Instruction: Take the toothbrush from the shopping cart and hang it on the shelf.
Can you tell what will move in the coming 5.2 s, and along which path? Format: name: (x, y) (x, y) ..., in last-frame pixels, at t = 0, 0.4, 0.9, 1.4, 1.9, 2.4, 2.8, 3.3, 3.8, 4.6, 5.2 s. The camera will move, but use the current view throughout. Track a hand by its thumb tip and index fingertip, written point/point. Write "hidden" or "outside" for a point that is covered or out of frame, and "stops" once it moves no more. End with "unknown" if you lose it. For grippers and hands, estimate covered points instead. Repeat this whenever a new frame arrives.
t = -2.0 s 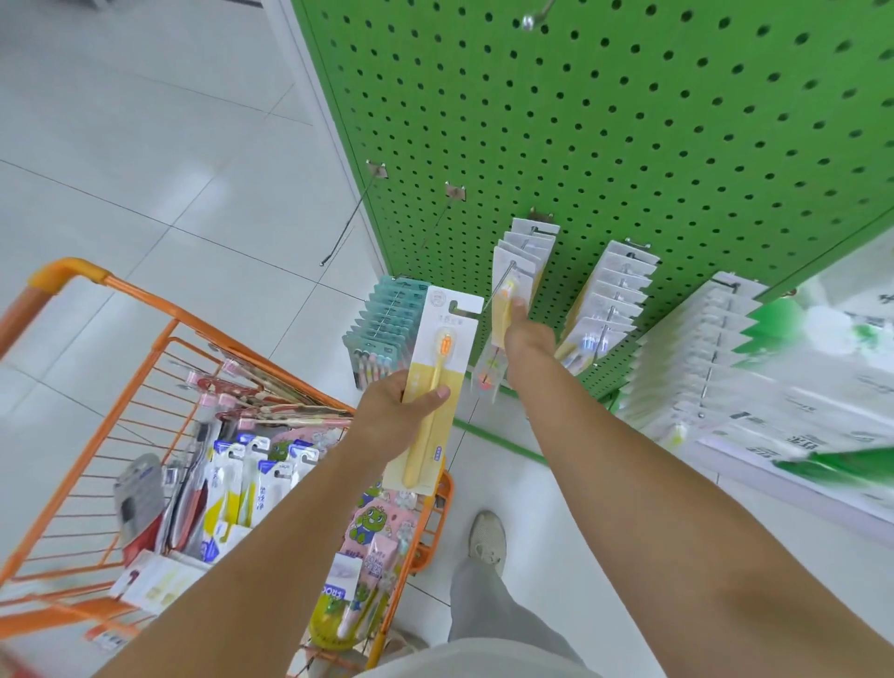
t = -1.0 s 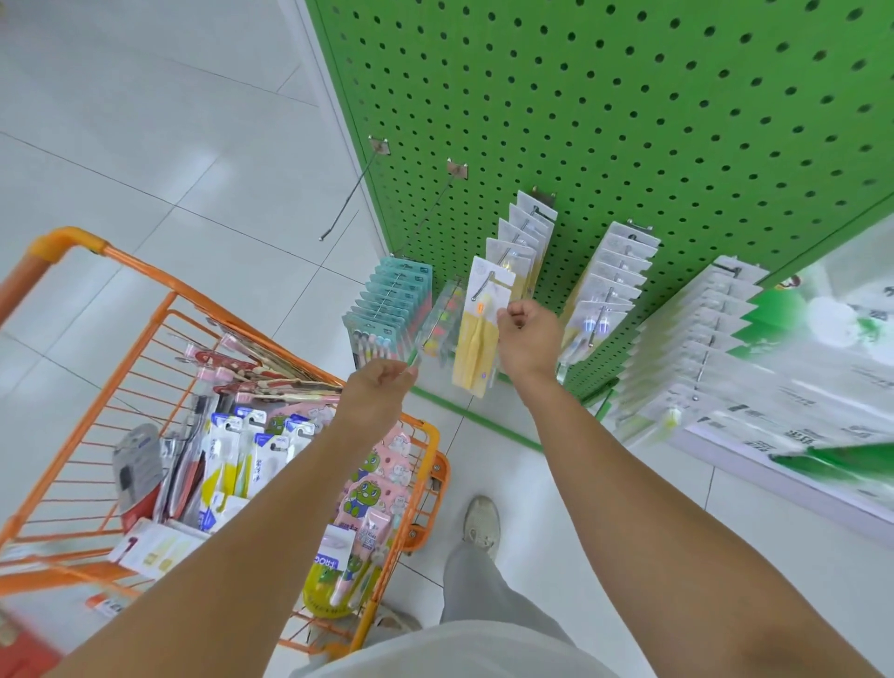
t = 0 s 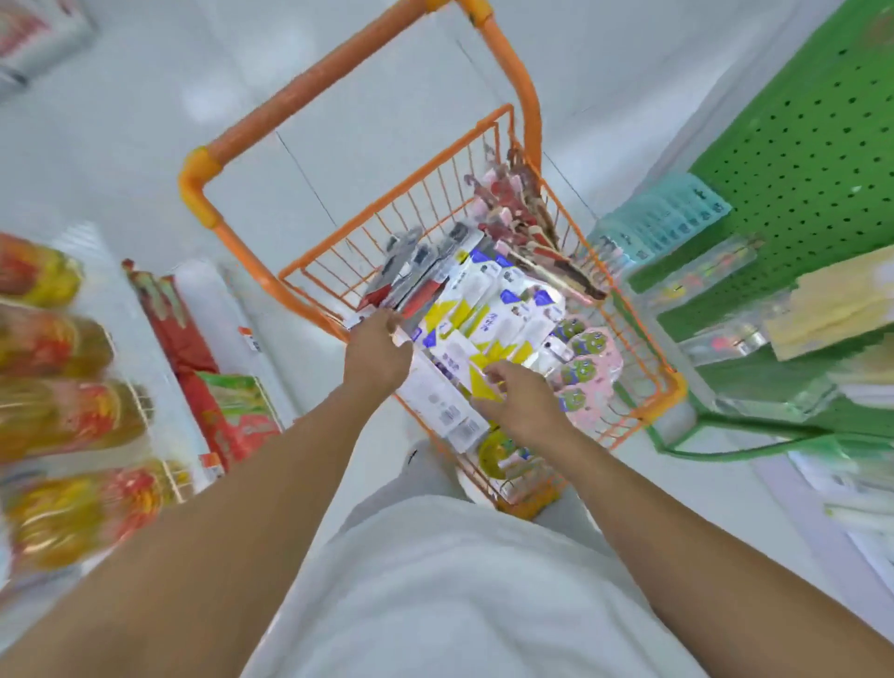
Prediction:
pale yellow pack with yellow toothbrush: (436, 397) (389, 367) (375, 360) (389, 374) (383, 360) (324, 352) (347, 329) (584, 270) (801, 312) (844, 314) (843, 358)
pale yellow pack with purple toothbrush: hidden hidden hidden hidden hidden (387, 389) (402, 377) (632, 323) outside outside outside
left hand: (404, 349)/(402, 333) (384, 352)/(382, 338) (428, 382)/(422, 388) (404, 377)/(404, 383) (414, 345)/(413, 357) (350, 345)/(346, 340) (369, 307)/(370, 295) (629, 319)/(612, 287) (776, 305)/(787, 336) (836, 296)/(822, 301) (831, 337)/(811, 339)
right hand: (470, 401)/(484, 379) (430, 397)/(453, 398) (444, 412)/(424, 407) (442, 422)/(451, 410) (422, 397)/(423, 400) (410, 405)/(432, 425) (447, 406)/(472, 398) (580, 383)/(601, 354) (865, 364)/(869, 368) outside (858, 347)/(860, 350)

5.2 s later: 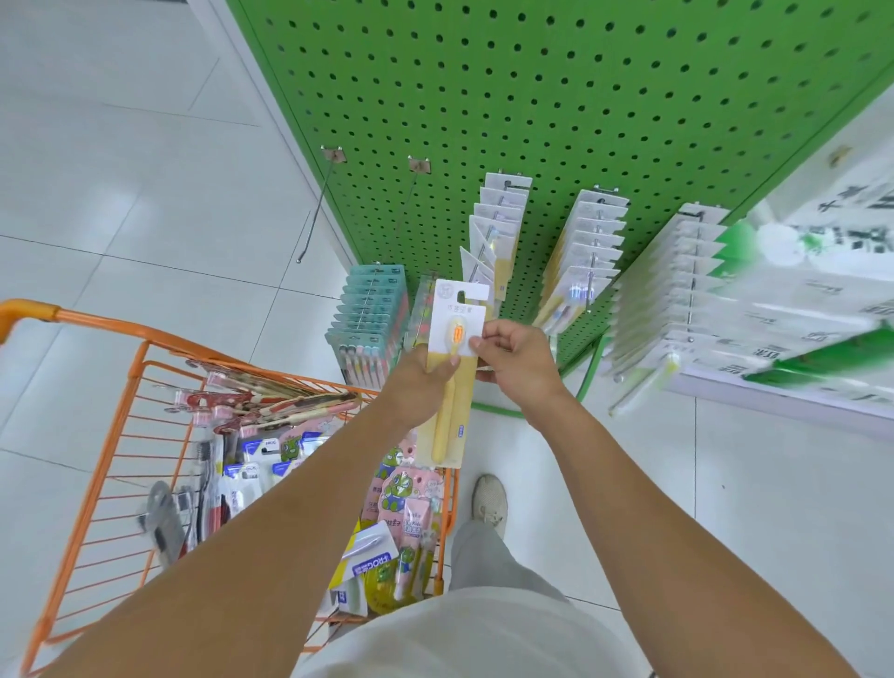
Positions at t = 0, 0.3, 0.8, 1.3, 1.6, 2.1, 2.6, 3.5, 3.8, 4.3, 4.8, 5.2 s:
pale yellow pack with yellow toothbrush: (451, 373) (464, 333) (482, 330) (470, 332) (472, 325) (468, 295) (468, 303) stops
blue, white and yellow toothbrush pack: hidden hidden hidden hidden hidden hidden hidden hidden (303, 549) (289, 551) (203, 563) (278, 443)
blue, white and yellow toothbrush pack: (360, 555) (360, 555) (360, 555) (360, 555) (360, 555) (360, 555) (338, 554) (300, 508) (263, 527) (268, 523) (302, 415) (312, 362)
left hand: (455, 350)/(453, 356) (424, 349)/(417, 349) (413, 359)/(414, 360) (411, 373)/(412, 376) (402, 369)/(403, 375) (372, 409)/(372, 415) (273, 586)/(253, 568) (273, 539)/(275, 541) (249, 551)/(240, 555) (252, 544)/(250, 548) (290, 449)/(296, 435) (330, 382)/(321, 376)
right hand: (475, 342)/(474, 346) (482, 311)/(479, 316) (500, 311)/(502, 327) (490, 320)/(494, 335) (492, 311)/(491, 328) (496, 305)/(496, 308) (345, 568)/(343, 528) (305, 580)/(341, 567) (334, 496)/(348, 458) (352, 459)/(353, 461) (314, 383)/(296, 403) (367, 317)/(358, 327)

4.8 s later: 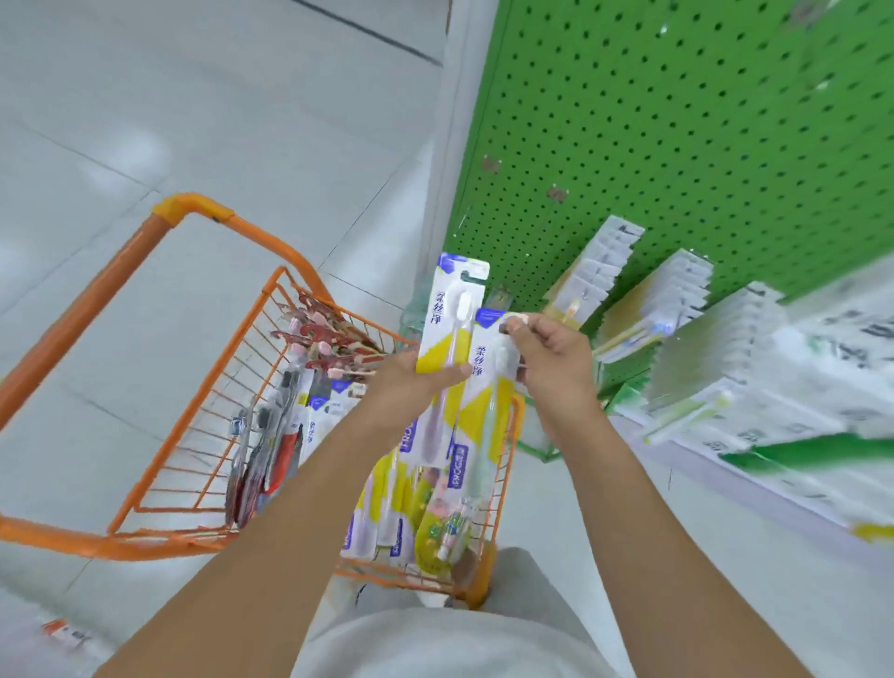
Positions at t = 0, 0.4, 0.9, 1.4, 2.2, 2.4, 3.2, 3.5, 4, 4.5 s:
blue, white and yellow toothbrush pack: (485, 405) (538, 340) (540, 279) (561, 222) (581, 193) (581, 193) (581, 193) (581, 193) hidden hidden
blue, white and yellow toothbrush pack: (443, 356) (466, 315) (467, 299) (474, 300) (496, 326) (493, 322) (532, 243) (534, 231) stops
blue, white and yellow toothbrush pack: hidden hidden hidden hidden hidden hidden (362, 459) (362, 459) (362, 459) (357, 427)
left hand: (468, 369)/(467, 362) (500, 329)/(492, 322) (498, 283)/(491, 284) (497, 291)/(495, 295) (512, 313)/(499, 313) (502, 313)/(494, 308) (458, 320)/(451, 318) (387, 374)/(380, 371) (337, 450)/(322, 437) (360, 410)/(336, 385)
right hand: (509, 321)/(496, 331) (550, 285)/(545, 290) (536, 254)/(533, 255) (568, 220)/(561, 215) (530, 289)/(530, 292) (527, 289)/(530, 292) (542, 237)/(545, 235) (486, 312)/(491, 302) (388, 403)/(396, 394) (373, 368)/(377, 370)

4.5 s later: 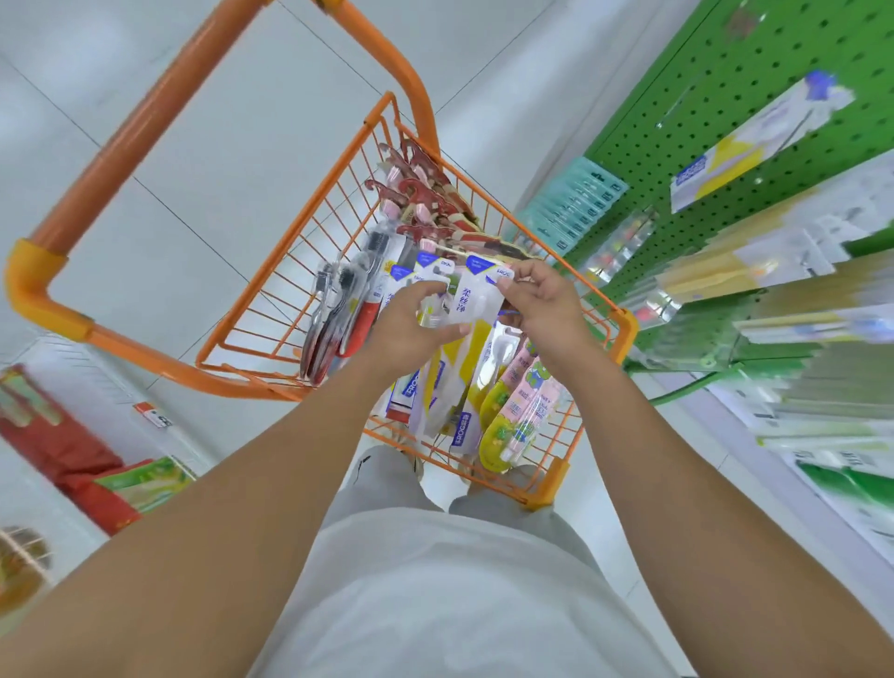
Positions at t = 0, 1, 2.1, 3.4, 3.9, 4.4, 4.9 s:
blue, white and yellow toothbrush pack: (462, 343) (574, 319) (764, 237) outside outside hidden hidden
blue, white and yellow toothbrush pack: hidden (494, 292) (582, 238) (644, 233) (733, 159) stops
blue, white and yellow toothbrush pack: hidden hidden (459, 385) (459, 385) (459, 385) (459, 385) (438, 362)
left hand: (470, 324)/(446, 285) (522, 253)/(527, 259) (639, 235)/(627, 231) (660, 245)/(631, 221) (642, 245)/(619, 228) (505, 301)/(492, 291) (423, 370)/(404, 342)
right hand: (498, 280)/(502, 283) (621, 237)/(621, 238) (762, 186)/(762, 186) (726, 196)/(718, 221) (767, 164)/(761, 169) (649, 262)/(645, 254) (437, 338)/(460, 351)

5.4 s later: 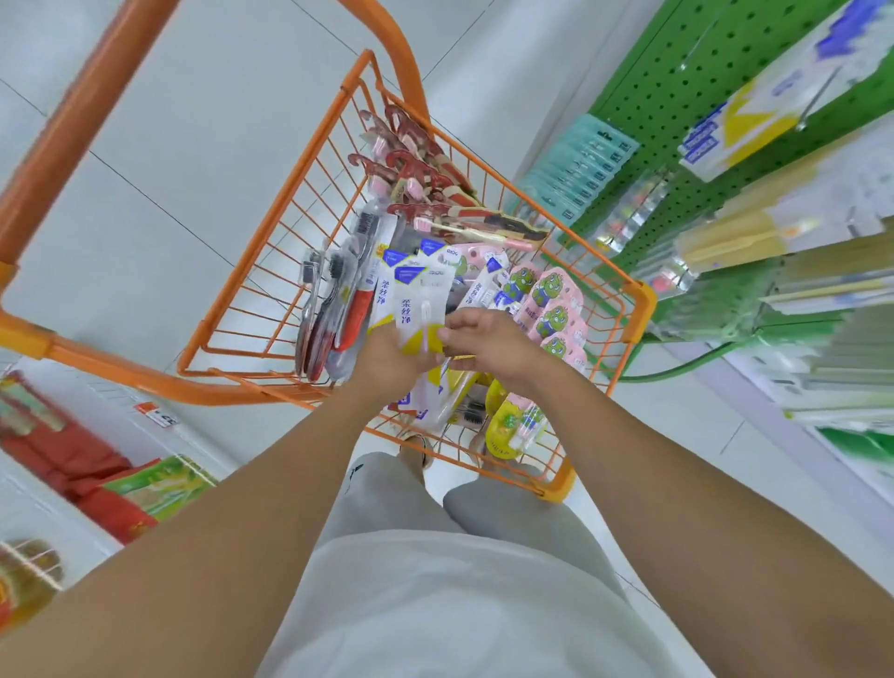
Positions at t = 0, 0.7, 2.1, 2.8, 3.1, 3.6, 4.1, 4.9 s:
blue, white and yellow toothbrush pack: (472, 315) (525, 344) (718, 235) (745, 187) (775, 116) outside outside hidden
blue, white and yellow toothbrush pack: (420, 335) (465, 333) (629, 201) (612, 211) (627, 205) (651, 230) (668, 193) (719, 142)
left hand: (440, 359)/(432, 345) (490, 337)/(473, 340) (688, 241)/(676, 218) (678, 207)/(655, 203) (693, 205)/(678, 199) (720, 230)/(712, 214) (680, 218)/(655, 185) (515, 266)/(502, 250)
right hand: (436, 334)/(441, 334) (561, 309)/(566, 305) (798, 136)/(783, 150) (757, 147)/(765, 149) (812, 112)/(804, 112) (747, 193)/(755, 181) (740, 161)/(741, 160) (653, 226)/(663, 221)

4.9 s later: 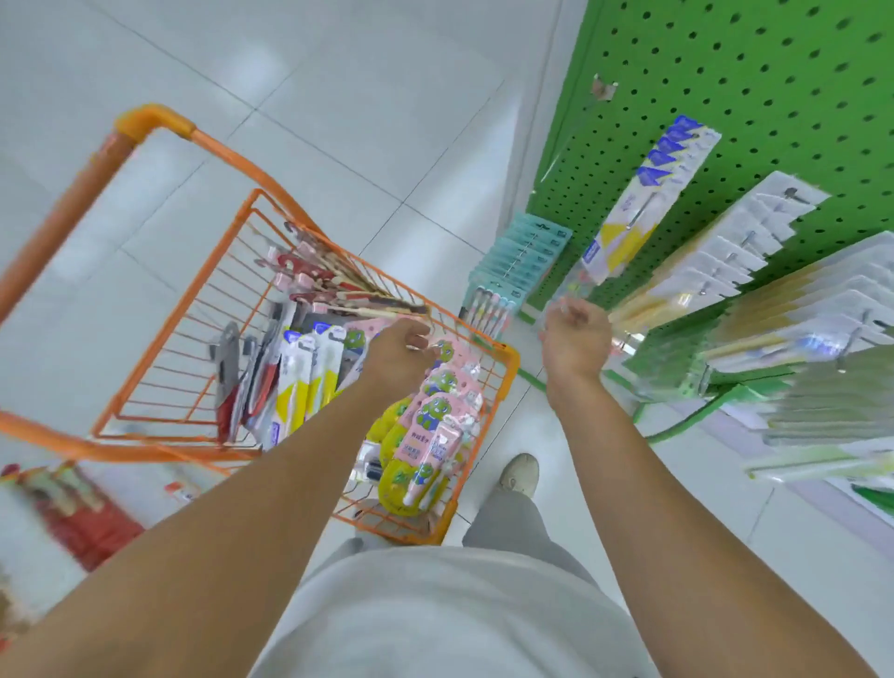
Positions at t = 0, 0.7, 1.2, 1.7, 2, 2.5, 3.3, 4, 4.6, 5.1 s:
blue, white and yellow toothbrush pack: hidden (345, 390) (291, 389) (312, 371) (438, 354) (600, 287) (612, 244) (647, 199) hidden hidden
blue, white and yellow toothbrush pack: (324, 370) (324, 370) (262, 377) (235, 370) (408, 310) (528, 276) (543, 279) (587, 294) (601, 240) (574, 267)
left hand: (434, 350)/(426, 337) (322, 433)/(307, 404) (266, 391)/(261, 387) (240, 352)/(240, 348) (434, 308)/(438, 302) (564, 269)/(564, 265) (569, 251)/(562, 253) (571, 279)/(562, 262) (497, 294)/(493, 287) (290, 411)/(270, 399)
right hand: (547, 308)/(559, 302) (381, 378)/(365, 341) (307, 325)/(322, 319) (350, 322)/(345, 327) (475, 270)/(470, 278) (611, 258)/(627, 248) (628, 230)/(632, 253) (601, 261)/(604, 271) (603, 257)/(607, 273) (325, 394)/(342, 377)

